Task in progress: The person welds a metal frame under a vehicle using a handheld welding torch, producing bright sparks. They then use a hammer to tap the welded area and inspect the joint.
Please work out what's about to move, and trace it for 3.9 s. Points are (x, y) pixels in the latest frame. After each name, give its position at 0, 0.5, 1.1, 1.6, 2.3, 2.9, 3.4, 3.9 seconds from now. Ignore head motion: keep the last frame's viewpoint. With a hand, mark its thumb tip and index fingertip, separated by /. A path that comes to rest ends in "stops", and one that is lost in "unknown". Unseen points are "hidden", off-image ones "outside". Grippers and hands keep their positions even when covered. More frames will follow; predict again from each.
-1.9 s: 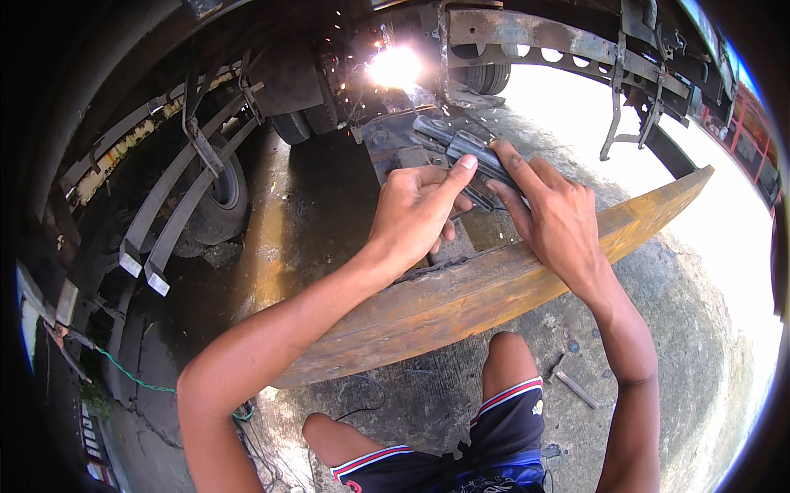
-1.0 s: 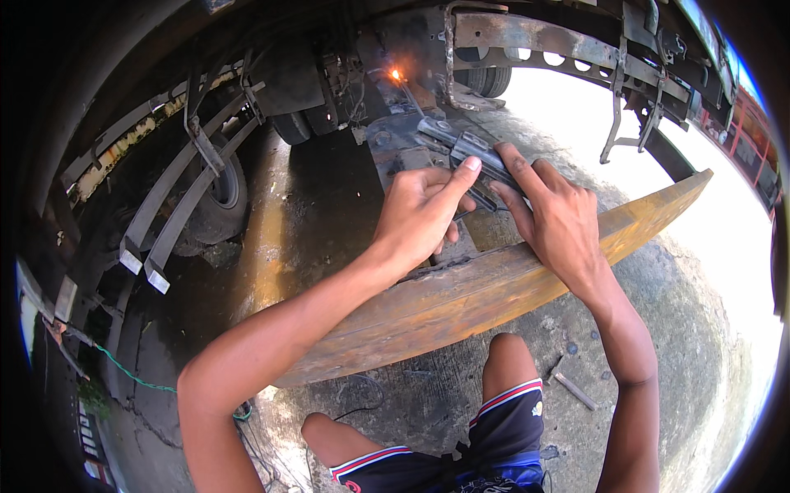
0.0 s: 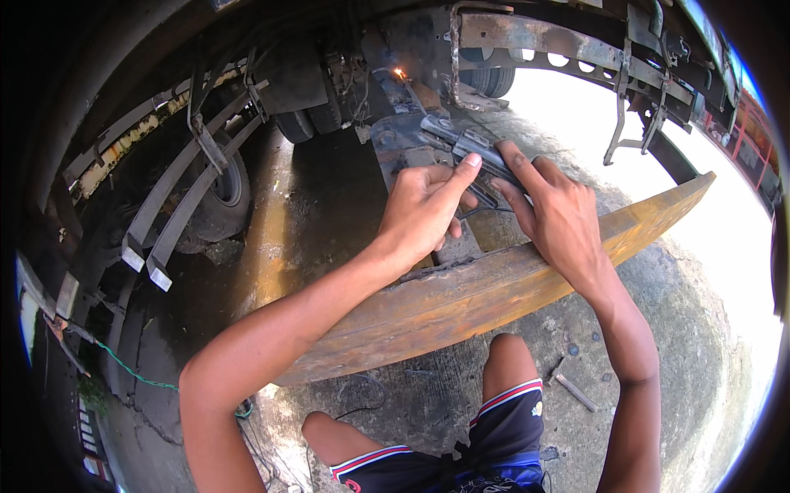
left hand: (477, 154)/(472, 197) (478, 155)/(473, 193) (479, 156)/(472, 192) (479, 157)/(472, 193) (469, 153)/(467, 179) (466, 159)/(467, 193) (467, 155)/(466, 213) (469, 152)/(465, 212)

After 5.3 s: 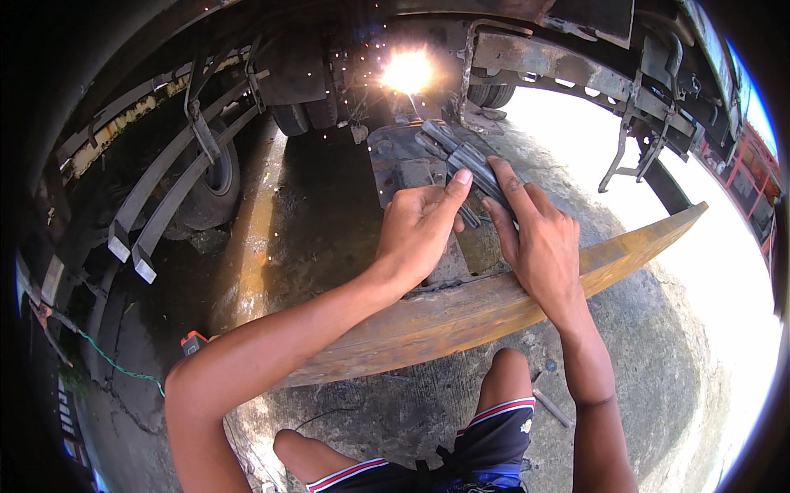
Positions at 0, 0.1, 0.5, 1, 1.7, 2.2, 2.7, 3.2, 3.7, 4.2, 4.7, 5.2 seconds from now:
left hand: (464, 172)/(457, 230) (465, 171)/(458, 230) (468, 173)/(455, 231) (464, 172)/(452, 229) (462, 169)/(452, 227) (461, 172)/(457, 212) (465, 173)/(460, 213) (463, 171)/(451, 233) (462, 171)/(458, 218) (462, 167)/(458, 210) stops

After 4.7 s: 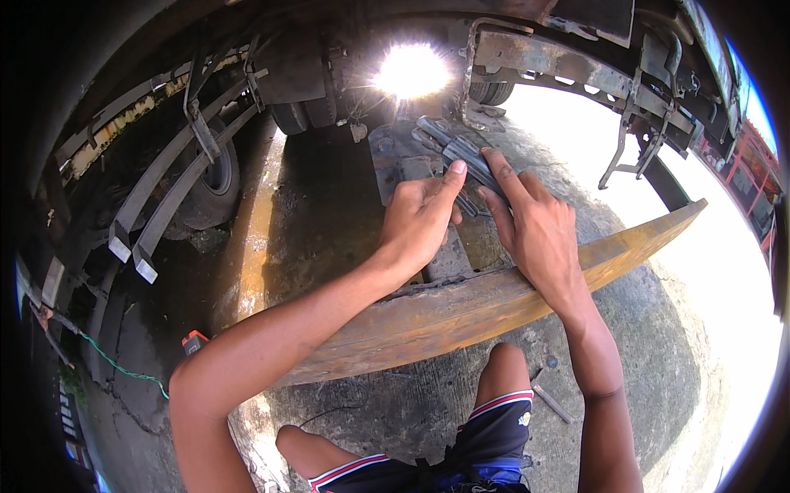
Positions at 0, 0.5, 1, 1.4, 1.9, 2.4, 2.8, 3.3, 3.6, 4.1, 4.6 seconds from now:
left hand: (462, 165)/(460, 208) (463, 163)/(461, 206) (462, 163)/(459, 204) (463, 162)/(462, 203) (461, 159)/(458, 213) (460, 159)/(459, 209) (469, 169)/(461, 211) (469, 172)/(453, 231) (467, 170)/(456, 223) (464, 169)/(454, 208) (466, 159)/(454, 199)
right hand: (486, 195)/(490, 150) (486, 195)/(490, 149) (484, 195)/(489, 150) (485, 194)/(488, 148) (486, 192)/(487, 147) (483, 194)/(486, 147) (493, 196)/(499, 154) stops

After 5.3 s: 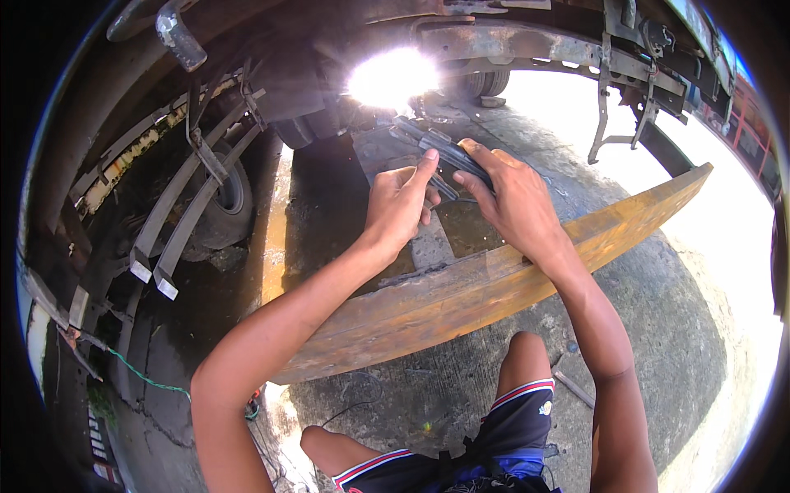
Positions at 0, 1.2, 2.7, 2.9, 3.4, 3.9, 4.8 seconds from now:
welding electrode holder: (444, 148) (506, 161) (493, 130) stops
left hand: (438, 149)/(436, 190) (486, 220)/(472, 211) (505, 156)/(493, 189) (506, 157)/(492, 193) (503, 155)/(489, 185) (506, 156)/(490, 178) (493, 154)/(492, 179)
right hand: (463, 177)/(470, 146) (531, 182)/(524, 150) (514, 148)/(509, 120) (513, 148)/(507, 120) (511, 148)/(505, 119) (515, 148)/(510, 121) (516, 146)/(514, 126)

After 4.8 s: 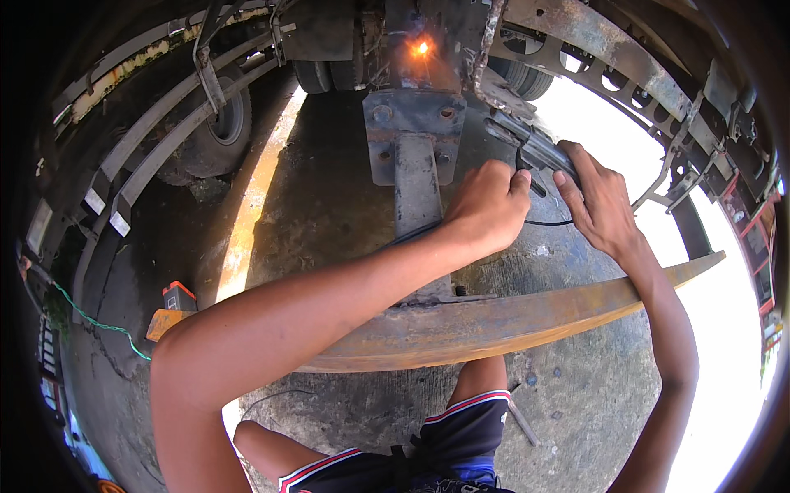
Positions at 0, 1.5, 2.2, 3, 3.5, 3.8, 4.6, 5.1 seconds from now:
left hand: (527, 173)/(513, 200) (519, 168)/(503, 197) (527, 172)/(510, 201) (525, 170)/(509, 200) (529, 174)/(509, 207) (530, 177)/(509, 213) (521, 172)/(503, 210) (512, 164)/(499, 199)
right hand: (557, 173)/(561, 150) (539, 166)/(548, 138) (548, 177)/(559, 149) (548, 174)/(559, 149) (552, 177)/(562, 156) (558, 184)/(561, 159) (555, 184)/(556, 155) (546, 178)/(548, 148)

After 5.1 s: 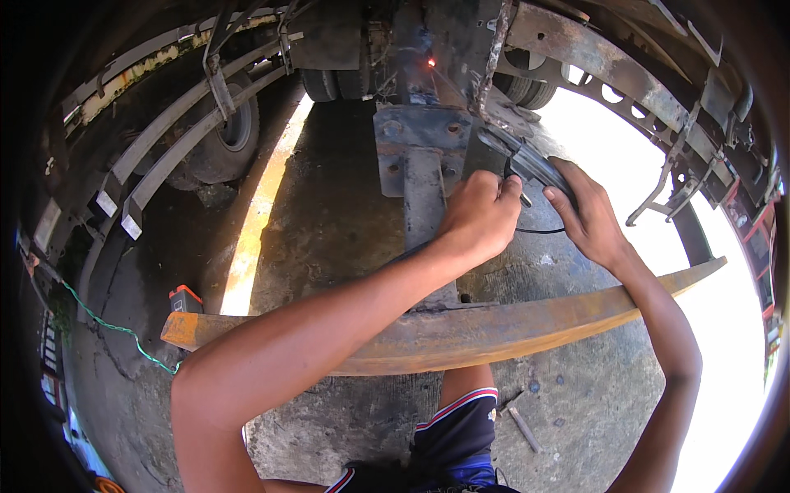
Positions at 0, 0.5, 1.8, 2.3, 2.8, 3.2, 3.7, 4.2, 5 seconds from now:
welding electrode holder: (530, 161) (523, 160) (519, 156) (517, 154) (536, 170) (534, 168) (527, 166) (517, 157) (506, 151)
left hand: (517, 178)/(505, 211) (513, 173)/(506, 205) (512, 171)/(503, 199) (512, 171)/(502, 196) (529, 194)/(515, 222) (524, 185)/(510, 222) (519, 184)/(506, 215) (530, 166)/(504, 223) (516, 158)/(498, 211)
right hand: (549, 191)/(552, 161) (541, 188)/(547, 158) (538, 185)/(542, 153) (537, 183)/(539, 154) (557, 197)/(562, 174) (558, 197)/(559, 169) (553, 197)/(552, 167) (541, 192)/(541, 160) (531, 186)/(534, 153)

